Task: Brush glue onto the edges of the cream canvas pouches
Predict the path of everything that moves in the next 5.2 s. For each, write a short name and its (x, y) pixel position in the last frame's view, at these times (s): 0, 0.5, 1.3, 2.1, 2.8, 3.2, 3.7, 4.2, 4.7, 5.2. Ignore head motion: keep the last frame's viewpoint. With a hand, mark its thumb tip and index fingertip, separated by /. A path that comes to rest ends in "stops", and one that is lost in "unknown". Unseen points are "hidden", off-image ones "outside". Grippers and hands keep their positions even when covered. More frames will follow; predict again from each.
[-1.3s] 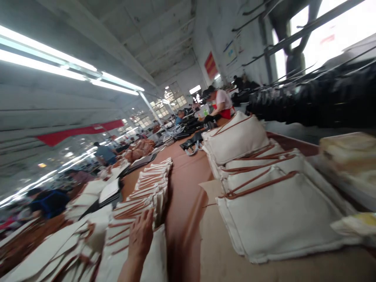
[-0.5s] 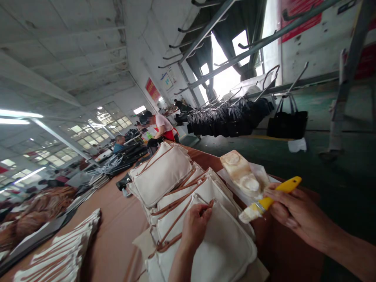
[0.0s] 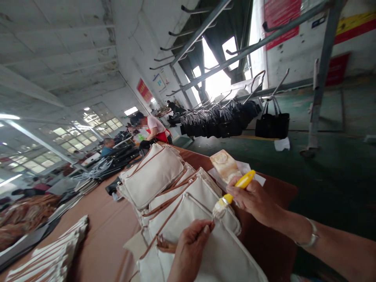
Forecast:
yellow-handled glue brush: (234, 192) (246, 191) (246, 210) (247, 173) (252, 188) (268, 182) (240, 195) (221, 203) (225, 199) (235, 208)
cream canvas pouch: (220, 257) (228, 268) (233, 281) (203, 249) (205, 260) (206, 263) (208, 256) (211, 267) (217, 273) outside
left hand: (209, 226)/(214, 229) (223, 246)/(221, 248) (226, 254)/(222, 263) (168, 242)/(167, 243) (188, 233)/(190, 233) (191, 248)/(194, 247) (198, 219)/(198, 222) (206, 233)/(208, 239) (210, 241)/(211, 244) (219, 261)/(223, 257)
right hand: (230, 187)/(234, 195) (236, 188)/(240, 194) (239, 202)/(243, 202) (242, 176)/(243, 178) (248, 192)/(243, 192) (260, 183)/(259, 184) (240, 184)/(244, 192) (215, 195)/(221, 199) (218, 197)/(223, 202) (228, 207)/(233, 215)

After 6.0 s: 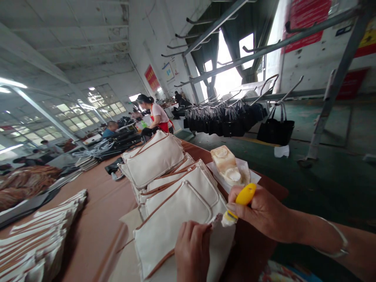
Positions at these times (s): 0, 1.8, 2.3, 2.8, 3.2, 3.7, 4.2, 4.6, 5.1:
yellow-handled glue brush: (239, 204) hidden (231, 191) (237, 182) (219, 190) (225, 190) (234, 203) (239, 199) (274, 181)
cream canvas pouch: (213, 255) (185, 193) stops
cream canvas pouch: hidden outside (177, 224) (188, 225) (204, 240) (209, 244) (217, 258) (220, 262) (195, 234)
left hand: (206, 230)/(208, 231) outside (156, 217)/(159, 210) (188, 196)/(189, 202) (199, 219)/(200, 217) (204, 224)/(205, 223) (209, 246)/(209, 244) (211, 248)/(209, 248) (182, 200)/(186, 212)

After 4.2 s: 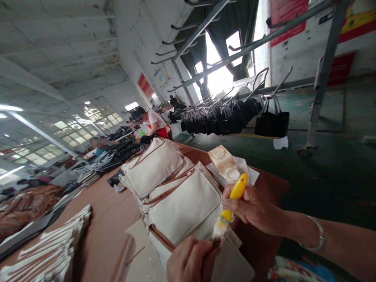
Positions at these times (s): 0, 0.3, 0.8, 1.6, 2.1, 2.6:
yellow-handled glue brush: (231, 205) (235, 202) (268, 179) (243, 166) (252, 172) (223, 184)
cream canvas pouch: (222, 262) (225, 266) (194, 242) (195, 216) (201, 224) (217, 234)
left hand: (213, 250)/(213, 249) (215, 253)/(213, 253) (177, 211)/(186, 220) (178, 205)/(176, 204) (191, 202)/(192, 199) (207, 216)/(207, 215)
right hand: (224, 200)/(229, 208) (229, 202)/(236, 209) (269, 169)/(267, 177) (235, 168)/(235, 172) (243, 174)/(243, 177) (216, 179)/(220, 186)

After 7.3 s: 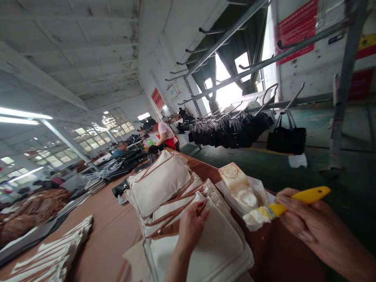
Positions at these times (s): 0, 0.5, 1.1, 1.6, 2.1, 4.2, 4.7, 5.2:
yellow-handled glue brush: (286, 206) (296, 214) (276, 216) (237, 218) (245, 206) (314, 202) (265, 218) (223, 217)
cream canvas pouch: (206, 247) (206, 261) (208, 264) (210, 270) (207, 272) (229, 253) stops
cream canvas pouch: hidden hidden hidden hidden hidden (188, 272) (195, 263) outside
left hand: (205, 208)/(205, 203) (212, 244)/(213, 245) (212, 244)/(207, 248) (215, 243)/(215, 241) (221, 254)/(221, 258) (148, 269)/(158, 255) (182, 230)/(183, 231) (209, 266)/(210, 271)
right hand: (282, 197)/(280, 206) (293, 206)/(289, 211) (272, 208)/(272, 214) (229, 213)/(234, 219) (235, 205)/(237, 214) (303, 194)/(310, 204) (260, 210)/(267, 225) (215, 215)/(221, 220)

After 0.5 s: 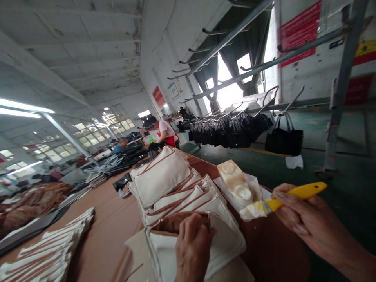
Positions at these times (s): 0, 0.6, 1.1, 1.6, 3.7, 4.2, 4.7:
yellow-handled glue brush: (282, 201) (265, 203) (232, 204) (239, 194) (297, 189) (256, 205) (219, 203)
cream canvas pouch: (203, 244) (205, 247) (207, 250) (204, 252) (223, 236) stops
cream canvas pouch: hidden hidden hidden hidden (185, 260) (193, 253) (218, 268)
left hand: (209, 230)/(209, 231) (209, 230)/(204, 233) (212, 228)/(211, 227) (217, 237)/(216, 241) (151, 251)/(159, 240) (181, 219)/(183, 221) (206, 245)/(206, 251)
right hand: (280, 194)/(277, 199) (262, 196)/(262, 202) (225, 200)/(229, 206) (230, 193)/(232, 201) (288, 183)/(294, 192) (252, 198)/(258, 212) (212, 201)/(217, 206)

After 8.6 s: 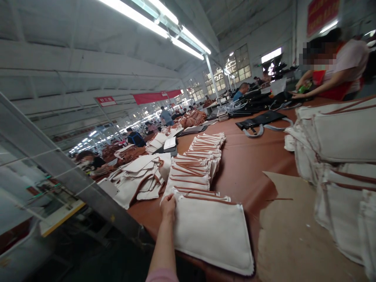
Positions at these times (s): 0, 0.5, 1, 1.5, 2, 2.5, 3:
cream canvas pouch: (369, 231) (369, 231) (369, 231) outside outside outside outside

